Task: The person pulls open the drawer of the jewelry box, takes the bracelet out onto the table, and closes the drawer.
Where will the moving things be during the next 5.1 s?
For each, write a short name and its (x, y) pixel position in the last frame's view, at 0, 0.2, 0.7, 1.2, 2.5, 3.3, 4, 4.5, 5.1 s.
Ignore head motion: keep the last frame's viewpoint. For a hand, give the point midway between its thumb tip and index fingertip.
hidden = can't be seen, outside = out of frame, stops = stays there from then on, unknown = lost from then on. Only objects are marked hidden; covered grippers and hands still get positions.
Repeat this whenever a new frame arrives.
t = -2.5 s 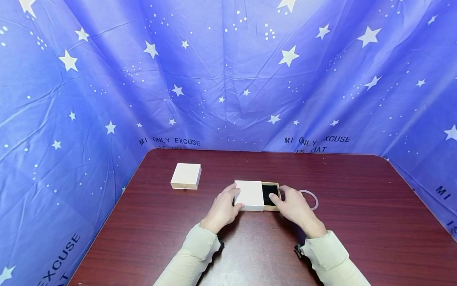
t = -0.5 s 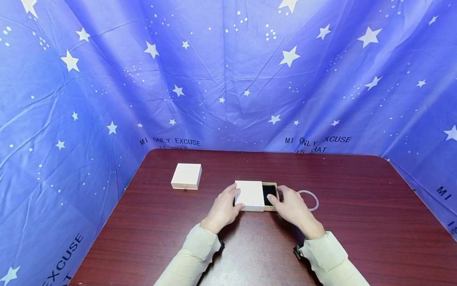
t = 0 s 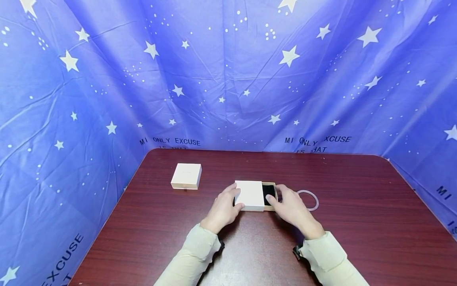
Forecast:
right hand: (278, 192) (278, 191) (276, 192) (275, 193) (273, 194) (272, 194) stops

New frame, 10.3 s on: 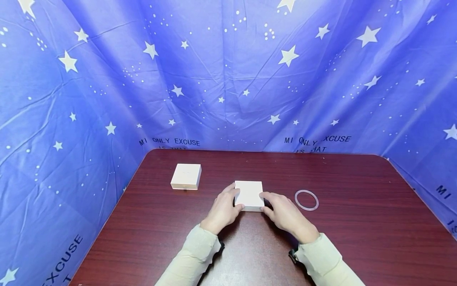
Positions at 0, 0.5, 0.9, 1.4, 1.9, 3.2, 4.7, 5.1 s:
white jewelry box with sliding drawer: (249, 195) (249, 195) (249, 196) (249, 195) (250, 196) (253, 195) (259, 191) (261, 188)
left hand: (248, 199) (247, 198) (246, 199) (246, 200) (246, 203) (245, 208) (252, 202) (253, 199)
right hand: (266, 203) (267, 203) (267, 203) (267, 203) (267, 204) (270, 203) (277, 200) (281, 199)

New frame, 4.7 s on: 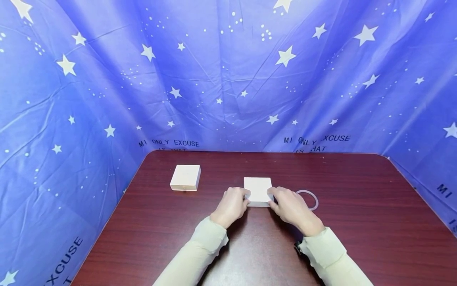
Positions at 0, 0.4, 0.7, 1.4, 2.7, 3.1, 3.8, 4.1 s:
white jewelry box with sliding drawer: (258, 191) (260, 189) (261, 187) (267, 181) (272, 174) stops
left hand: (251, 203) (252, 200) (254, 197) (261, 191) (270, 181) (267, 181) (258, 188) (251, 194)
right hand: (276, 201) (280, 200) (280, 197) (286, 191) (290, 181) (289, 179) (277, 184) (269, 188)

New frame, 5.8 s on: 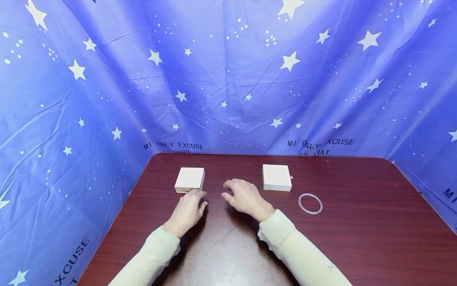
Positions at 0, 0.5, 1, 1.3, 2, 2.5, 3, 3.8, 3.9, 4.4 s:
left hand: (212, 199) (197, 192) (189, 191) (188, 187) (187, 185) (186, 185) (186, 186) (192, 194) (193, 195) (195, 191)
right hand: (229, 191) (219, 189) (209, 188) (207, 187) (205, 187) (206, 189) (207, 189) (213, 191) (213, 191) (215, 187)

